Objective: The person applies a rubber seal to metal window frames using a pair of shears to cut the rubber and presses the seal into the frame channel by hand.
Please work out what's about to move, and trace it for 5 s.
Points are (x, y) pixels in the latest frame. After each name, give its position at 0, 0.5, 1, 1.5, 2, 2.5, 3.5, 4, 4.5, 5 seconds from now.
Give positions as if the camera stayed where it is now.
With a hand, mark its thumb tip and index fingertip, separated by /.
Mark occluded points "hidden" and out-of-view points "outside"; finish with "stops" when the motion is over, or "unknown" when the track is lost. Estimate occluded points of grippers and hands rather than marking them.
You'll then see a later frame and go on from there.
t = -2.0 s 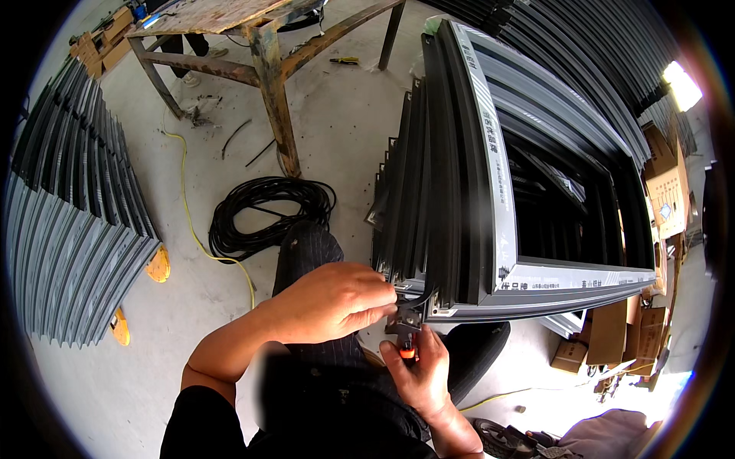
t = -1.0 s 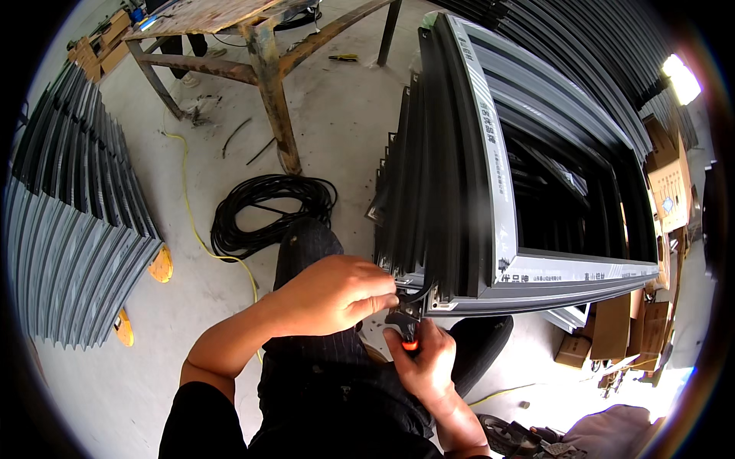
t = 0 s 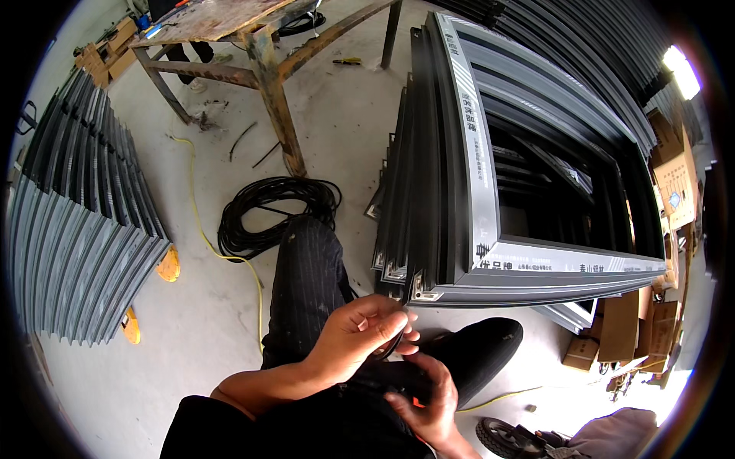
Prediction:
orange-handled shears: (418, 399) (416, 419) (416, 419) (416, 419) (416, 419) (416, 419) (416, 419) hidden hidden hidden
grey metal window frame with printed tape: (540, 172) (540, 172) (540, 172) (540, 172) (550, 174) (551, 173) (512, 137) (493, 137) (511, 149) (507, 141)
black rubber seal strip: (394, 342) (403, 330) (426, 330) (449, 305) (450, 304) (489, 329) (436, 166) (406, 217) (467, 257) (482, 196)
left hand: (398, 319)/(407, 320) (412, 282)/(414, 292) (423, 281)/(402, 298) (422, 296)/(411, 311) (438, 305)/(431, 320) (432, 294)/(432, 320) (296, 113)/(293, 134) (293, 77)/(290, 93) (295, 71)/(294, 92) (308, 77)/(312, 93)
right hand: (383, 397)/(419, 358) (404, 366)/(408, 359) (447, 364)/(453, 353) (480, 321)/(481, 306) (477, 318)/(477, 304) (550, 328)/(564, 299) (529, 206)/(547, 190) (504, 364)/(504, 353) (645, 382)/(657, 363) (625, 341)/(630, 341)

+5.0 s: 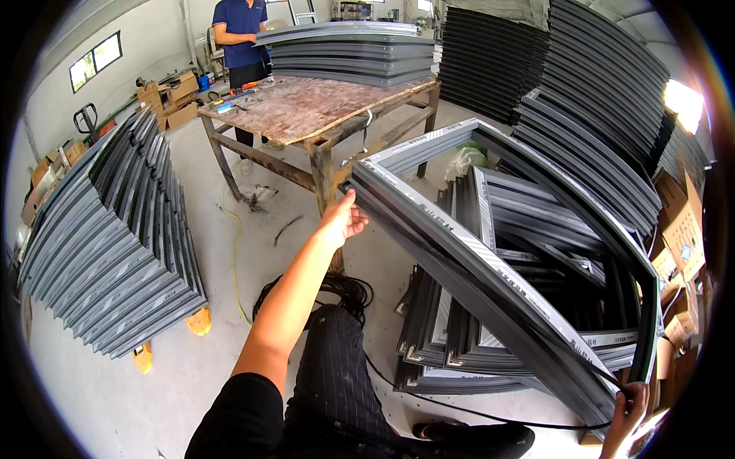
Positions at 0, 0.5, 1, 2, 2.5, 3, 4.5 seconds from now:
grey metal window frame with printed tape: (511, 247) (508, 242) (510, 242) (513, 242) (517, 247) (516, 246) (542, 261)
black rubber seal strip: (482, 293) (481, 294) (483, 301) (483, 307) (486, 316) (485, 317) (498, 324)
left hand: (357, 194)/(359, 206) (366, 206)/(368, 220) (396, 236)/(395, 249) (374, 209)/(375, 228) (430, 262)/(427, 280) (453, 288)/(449, 305) (450, 245)/(444, 261)
right hand: (622, 394)/(627, 392) (622, 389)/(625, 384) (621, 391)/(624, 385) (618, 392)/(621, 385) (606, 416)/(620, 403) (612, 403)/(620, 396) outside

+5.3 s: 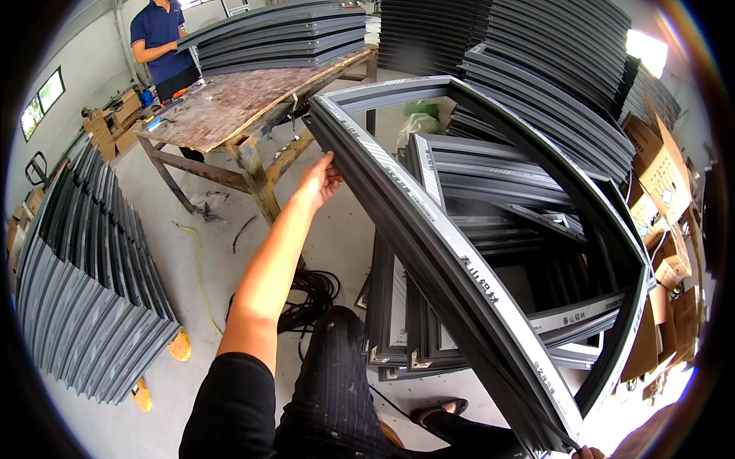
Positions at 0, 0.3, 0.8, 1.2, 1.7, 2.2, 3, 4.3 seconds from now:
grey metal window frame with printed tape: (488, 218) (493, 226) (499, 238) (505, 246) (508, 251) (517, 257) (530, 263) (551, 296)
black rubber seal strip: (442, 293) (444, 296) (448, 306) (449, 311) (453, 318) (458, 330) (474, 372) (502, 437)
left hand: (333, 154)/(341, 169) (396, 273)/(393, 256) (420, 297)/(429, 289) (436, 326)/(441, 305) (460, 374)/(465, 339) (465, 361)/(470, 345) (482, 387)/(491, 382) (509, 438)/(519, 436)
right hand: (581, 452)/(587, 449) (577, 456)/(581, 454) (569, 457)/(575, 453) outside outside outside outside/(548, 457) outside

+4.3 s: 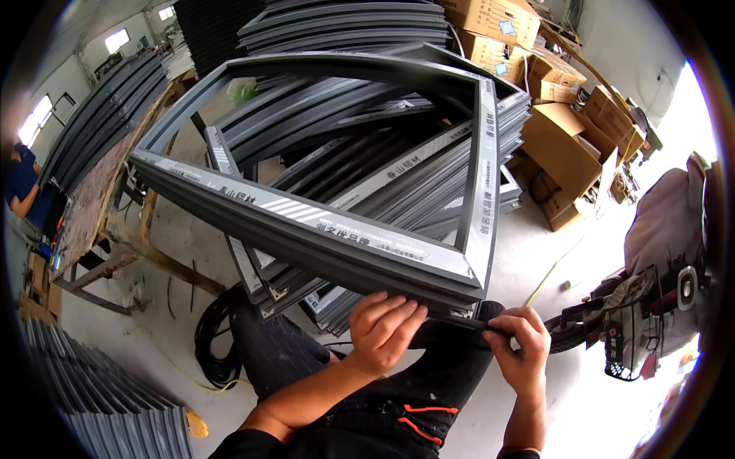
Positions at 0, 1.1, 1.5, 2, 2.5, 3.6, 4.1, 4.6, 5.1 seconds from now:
orange-handled shears: (416, 418) (416, 418) (416, 418) (416, 418) (416, 418) (416, 418) (416, 418) (403, 416) (399, 398)
grey metal window frame with printed tape: (339, 166) (314, 164) (308, 147) (336, 158) (360, 157) (370, 156) (369, 170) stops
black rubber seal strip: (442, 319) (437, 309) (369, 281) (368, 380) (368, 380) (315, 352) (322, 351) (324, 349) (309, 347)
left hand: (423, 319)/(424, 311) (379, 311)/(377, 298) (331, 237)/(296, 207) (294, 230)/(297, 207) (255, 289)/(263, 275) (311, 305)/(325, 320) (314, 358)/(330, 362) (322, 353)/(327, 365) (299, 350)/(303, 357)
right hand: (489, 335)/(499, 325) (504, 327)/(506, 320) (459, 206)/(465, 205) (421, 272)/(439, 290) (336, 261)/(362, 265) (380, 264)/(391, 252) (392, 396)/(385, 387) (402, 420)/(404, 400) (411, 404)/(392, 388)

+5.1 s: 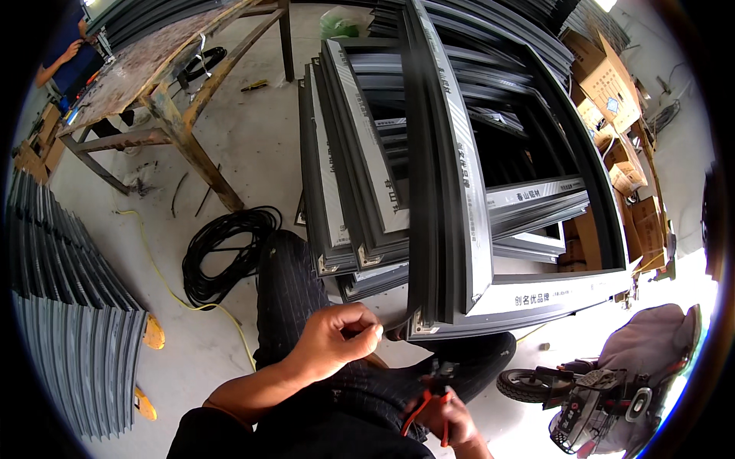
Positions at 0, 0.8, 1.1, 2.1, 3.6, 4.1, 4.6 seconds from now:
orange-handled shears: (434, 398) (393, 354) (396, 357) (394, 355) (424, 432) stops
black rubber seal strip: (393, 333) (392, 321) (393, 322) (391, 324) (414, 352) (407, 358) (391, 361)
left hand: (381, 333)/(378, 340) (373, 331)/(368, 323) (375, 333)/(371, 325) (370, 335)/(372, 326) (390, 321)/(395, 315) (417, 306)/(409, 319) (413, 314)/(413, 327)
right hand: (446, 407)/(422, 385) (378, 366)/(388, 350) (386, 364)/(393, 348) (393, 363)/(404, 340) (415, 376)/(428, 366) (415, 384)/(411, 380) (400, 382)/(378, 390)

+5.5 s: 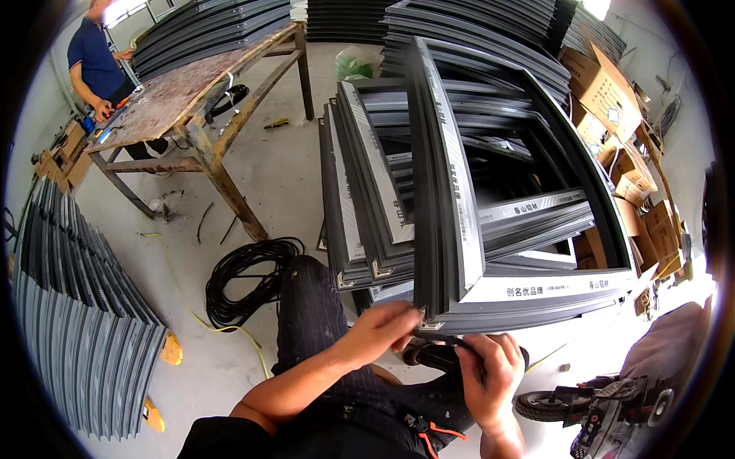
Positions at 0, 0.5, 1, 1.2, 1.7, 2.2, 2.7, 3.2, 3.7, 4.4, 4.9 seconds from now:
grey metal window frame with printed tape: (514, 195) (514, 199) (514, 194) (520, 186) (479, 192) (469, 188) (473, 183) (454, 182) (512, 204) (544, 206) (480, 185)
black rubber seal strip: (442, 339) (439, 330) (440, 330) (427, 326) (357, 294) (354, 289) (359, 296) (396, 330) (481, 336) (502, 314) (421, 317)
left hand: (416, 315)/(418, 331) (418, 341)/(413, 338) (415, 332)/(419, 342) (396, 319)/(401, 330) (342, 290)/(348, 298) (343, 285)/(351, 297) (364, 282)/(371, 308) (368, 283)/(386, 311) (345, 288)/(363, 311) (354, 285)/(365, 297) (437, 421)/(460, 387)
right hand: (465, 351)/(471, 338) (461, 345)/(463, 333) (459, 343)/(463, 332) (444, 340)/(448, 330) (388, 317)/(381, 291) (389, 321)/(382, 297) (393, 311)/(388, 301) (435, 339)/(438, 315) (531, 365)/(540, 354) (548, 331)/(553, 321) (476, 399)/(475, 389)

